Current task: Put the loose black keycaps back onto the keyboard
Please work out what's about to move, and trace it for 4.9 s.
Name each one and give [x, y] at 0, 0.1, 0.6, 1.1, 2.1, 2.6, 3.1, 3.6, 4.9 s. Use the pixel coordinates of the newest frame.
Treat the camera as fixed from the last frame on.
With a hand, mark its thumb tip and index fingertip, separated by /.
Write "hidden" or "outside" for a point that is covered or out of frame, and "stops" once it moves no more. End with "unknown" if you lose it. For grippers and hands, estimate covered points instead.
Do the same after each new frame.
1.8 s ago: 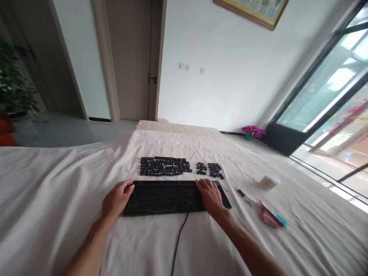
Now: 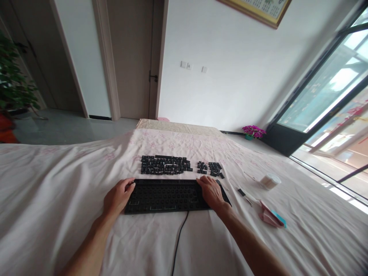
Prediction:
black keycap: hidden hidden hidden hidden hidden hidden [199, 165] [200, 169] [202, 181]
right hand: [202, 186]/[196, 181] [204, 189]/[195, 181] [209, 171]/[204, 169] [206, 162]/[202, 161] [204, 161]/[200, 161] [201, 160]/[200, 161] [199, 164]/[198, 163] [201, 170]/[200, 169] [204, 181]/[202, 183]

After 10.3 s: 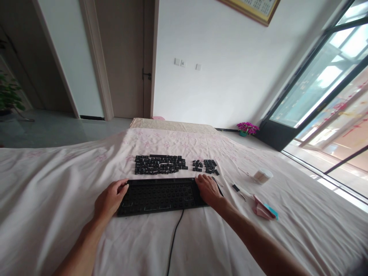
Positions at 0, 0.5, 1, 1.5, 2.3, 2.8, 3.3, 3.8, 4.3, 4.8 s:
black keycap: hidden hidden hidden [198, 158] [201, 179] [201, 180] hidden hidden hidden hidden
right hand: [201, 186]/[195, 181] [206, 167]/[203, 166] [202, 159]/[199, 160] [199, 158]/[198, 159] [202, 177]/[200, 179] [201, 179]/[200, 183] [208, 187]/[198, 179] [205, 180]/[199, 182] stops

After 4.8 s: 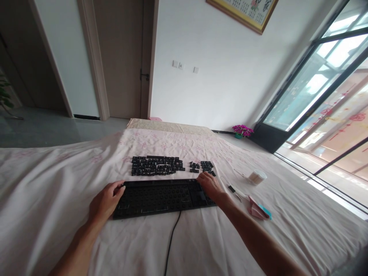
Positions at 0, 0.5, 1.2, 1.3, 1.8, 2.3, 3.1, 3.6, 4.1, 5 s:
right hand: [200, 181]/[198, 184] [199, 180]/[197, 183] [202, 189]/[195, 181] [202, 187]/[195, 181] [199, 179]/[197, 182] [199, 181]/[197, 183] [198, 181]/[197, 183] [203, 189]/[195, 182] [204, 167]/[201, 165] [185, 162]/[183, 159]

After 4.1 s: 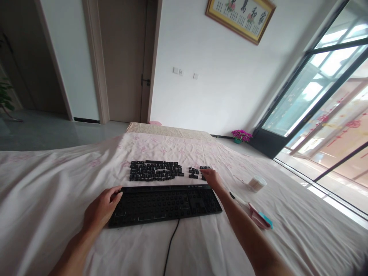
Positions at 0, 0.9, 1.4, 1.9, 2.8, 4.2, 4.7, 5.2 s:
black keycap: hidden [183, 165] [158, 196] [156, 199] [156, 204] [156, 199] [156, 201] [155, 202]
left hand: [120, 192]/[122, 188] [120, 190]/[122, 184] [157, 201]/[158, 193] [155, 199]/[157, 196] [153, 201]/[156, 211] [152, 200]/[155, 197] stops
right hand: [203, 173]/[201, 170] [184, 167]/[183, 164] [161, 197]/[161, 188] [159, 199]/[158, 192] [157, 207]/[156, 201] [161, 201]/[158, 197] [161, 203]/[156, 198] [160, 203]/[155, 197]

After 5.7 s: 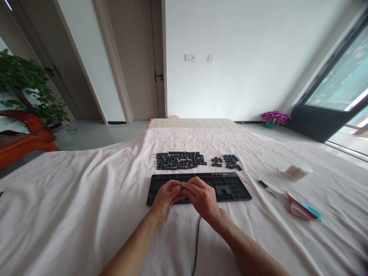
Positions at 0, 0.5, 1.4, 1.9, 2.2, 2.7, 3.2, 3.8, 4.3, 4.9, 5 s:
black keycap: [182, 187] [196, 184] [215, 180] [216, 179] [215, 179] hidden hidden hidden hidden hidden hidden
black keycap: hidden hidden hidden hidden hidden hidden hidden hidden hidden [215, 161] [218, 169]
left hand: [182, 187]/[180, 185] [180, 184]/[181, 184] [154, 179]/[155, 175] stops
right hand: [186, 189]/[181, 184] [199, 182]/[195, 179] [217, 179]/[214, 177] [217, 179]/[214, 177] [217, 179]/[213, 178] [219, 182]/[215, 182] [223, 186]/[213, 180] [224, 158]/[221, 157] [218, 156]/[217, 156] [218, 160]/[216, 162] [219, 167]/[218, 169]

